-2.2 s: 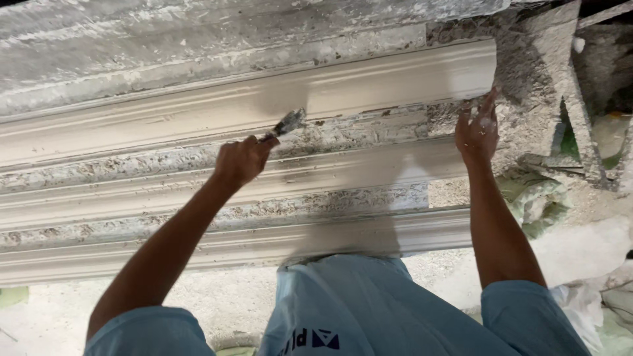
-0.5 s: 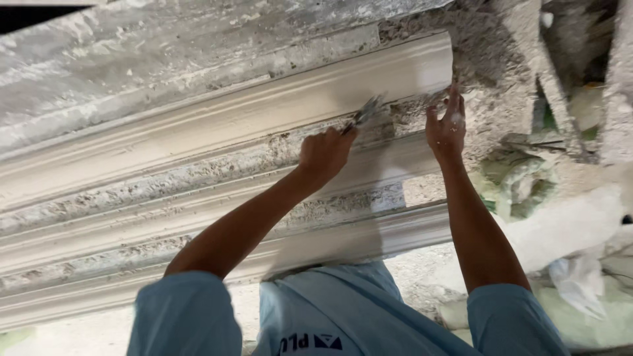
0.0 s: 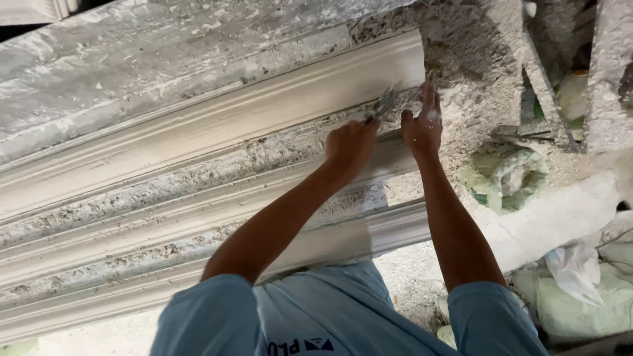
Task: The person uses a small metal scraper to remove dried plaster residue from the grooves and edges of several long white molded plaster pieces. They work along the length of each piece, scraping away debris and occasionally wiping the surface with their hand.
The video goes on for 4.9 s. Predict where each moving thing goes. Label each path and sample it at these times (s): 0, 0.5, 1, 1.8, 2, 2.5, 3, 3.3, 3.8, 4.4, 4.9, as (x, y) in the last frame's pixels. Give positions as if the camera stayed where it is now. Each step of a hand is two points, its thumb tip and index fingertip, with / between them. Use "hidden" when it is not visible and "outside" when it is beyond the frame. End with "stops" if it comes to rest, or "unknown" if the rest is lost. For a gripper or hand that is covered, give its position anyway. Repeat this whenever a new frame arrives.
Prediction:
small metal scraper with purple handle: (380, 109) (300, 152) (235, 239) (68, 342) (38, 349) outside outside outside outside outside outside
left hand: (379, 135)/(377, 126) (294, 173)/(298, 149) (244, 257)/(221, 244) (72, 353)/(85, 343) outside/(57, 348) outside outside outside outside outside outside
right hand: (409, 110)/(433, 73) (410, 86)/(426, 68) (365, 155)/(370, 155) (77, 272)/(91, 268) (22, 289)/(25, 284) outside outside outside (9, 292)/(1, 281) (3, 295)/(6, 280) (3, 295)/outside

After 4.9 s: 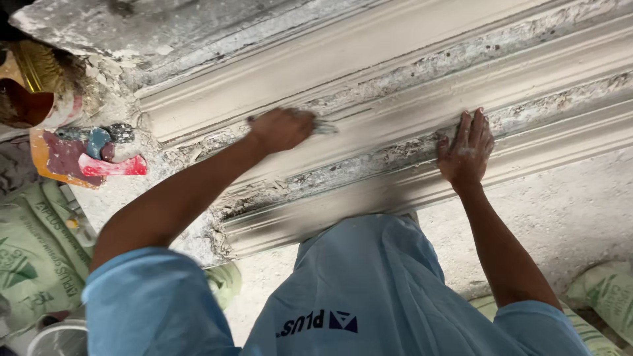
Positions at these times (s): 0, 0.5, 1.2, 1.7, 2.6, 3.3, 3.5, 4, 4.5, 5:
small metal scraper with purple handle: (302, 126) (432, 73) outside outside outside outside outside outside outside outside
left hand: (305, 131)/(297, 126) (445, 78)/(437, 74) outside (625, 13)/outside outside outside outside outside outside outside
right hand: (445, 137)/(467, 111) (437, 144)/(449, 119) (609, 88)/outside outside outside outside outside outside outside outside

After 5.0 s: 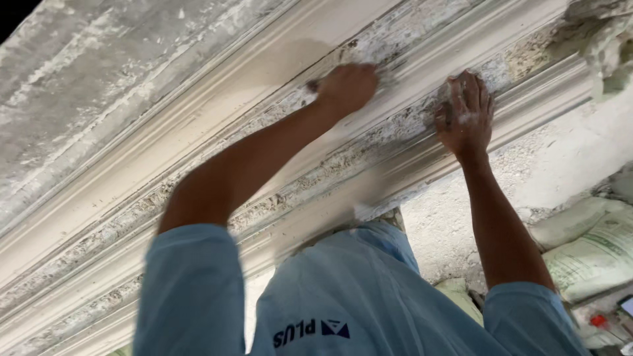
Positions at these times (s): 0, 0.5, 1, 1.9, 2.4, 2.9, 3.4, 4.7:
small metal scraper with purple handle: (361, 80) (424, 32) outside (281, 218) (239, 318) (244, 347) outside (16, 334)
left hand: (371, 81)/(369, 74) (431, 37)/(427, 34) outside (298, 221)/(287, 215) (252, 321)/(241, 317) (251, 343)/(250, 341) outside (20, 330)/(17, 336)
right hand: (443, 105)/(453, 75) (448, 88)/(461, 63) (497, 58)/(522, 21) (461, 77)/(460, 57) (240, 256)/(241, 249) (183, 305)/(190, 298) (79, 316)/(80, 306) (54, 296)/(37, 286)

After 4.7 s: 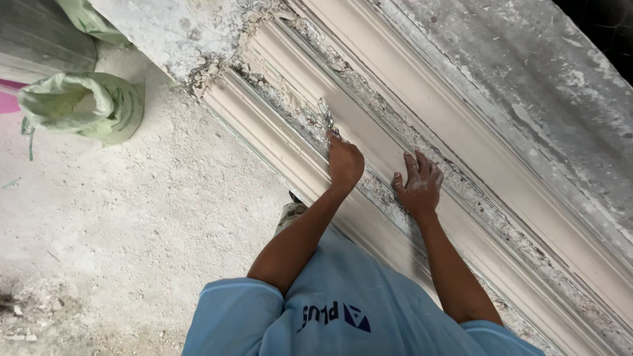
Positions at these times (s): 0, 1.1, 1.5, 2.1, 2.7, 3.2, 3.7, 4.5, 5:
small metal scraper with purple handle: (329, 125) (279, 98) (272, 87) (326, 157) (301, 102) (346, 150) (403, 206) (485, 278) (431, 218)
left hand: (344, 135)/(319, 121) (297, 101)/(278, 95) (279, 82)/(260, 71) (314, 175)/(313, 160) (276, 104)/(293, 107) (324, 146)/(334, 146) (386, 207)/(392, 203) (469, 281)/(471, 276) (417, 223)/(424, 221)
right hand: (399, 174)/(408, 155) (398, 177)/(407, 159) (399, 182)/(408, 165) (397, 176)/(406, 159) (398, 251)/(418, 252) (393, 247)/(416, 252) (393, 246)/(414, 251) (363, 247)/(383, 237) (464, 323)/(494, 338)

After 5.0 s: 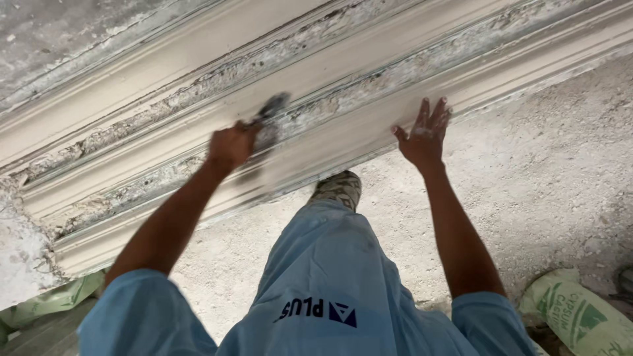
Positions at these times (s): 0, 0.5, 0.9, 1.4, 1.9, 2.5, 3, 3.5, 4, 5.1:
small metal scraper with purple handle: (263, 114) (443, 42) (470, 32) (493, 10) outside outside outside (549, 85) (422, 234) (194, 225)
left hand: (259, 130)/(268, 120) (438, 58)/(440, 50) (463, 49)/(464, 42) (488, 26)/(488, 19) (559, 13)/(559, 4) (562, 16)/(566, 7) (632, 18)/outside (570, 93)/(544, 93) (437, 231)/(427, 235) (188, 247)/(189, 243)
right hand: (394, 120)/(431, 92) (485, 135)/(489, 119) (594, 110)/(592, 116) outside outside outside outside outside (471, 136)/(455, 134) (220, 224)/(192, 215)

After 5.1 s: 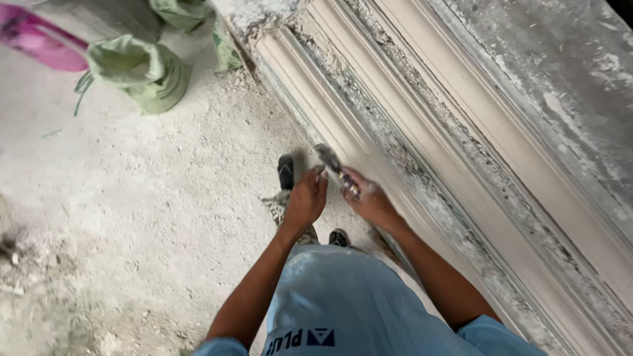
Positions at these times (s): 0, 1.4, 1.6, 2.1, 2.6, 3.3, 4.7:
small metal scraper with purple handle: (336, 168) (301, 75) (336, 98) (319, 118) (361, 175) (471, 296) outside
left hand: (324, 175)/(322, 170) (290, 84)/(292, 75) (318, 103)/(313, 73) (305, 113)/(315, 110) (354, 167)/(357, 167) (465, 288)/(469, 289) outside
right hand: (345, 194)/(345, 164) (302, 85)/(307, 73) (333, 110)/(343, 97) (372, 244)/(406, 252) (392, 264)/(428, 309) (378, 251)/(407, 274) outside

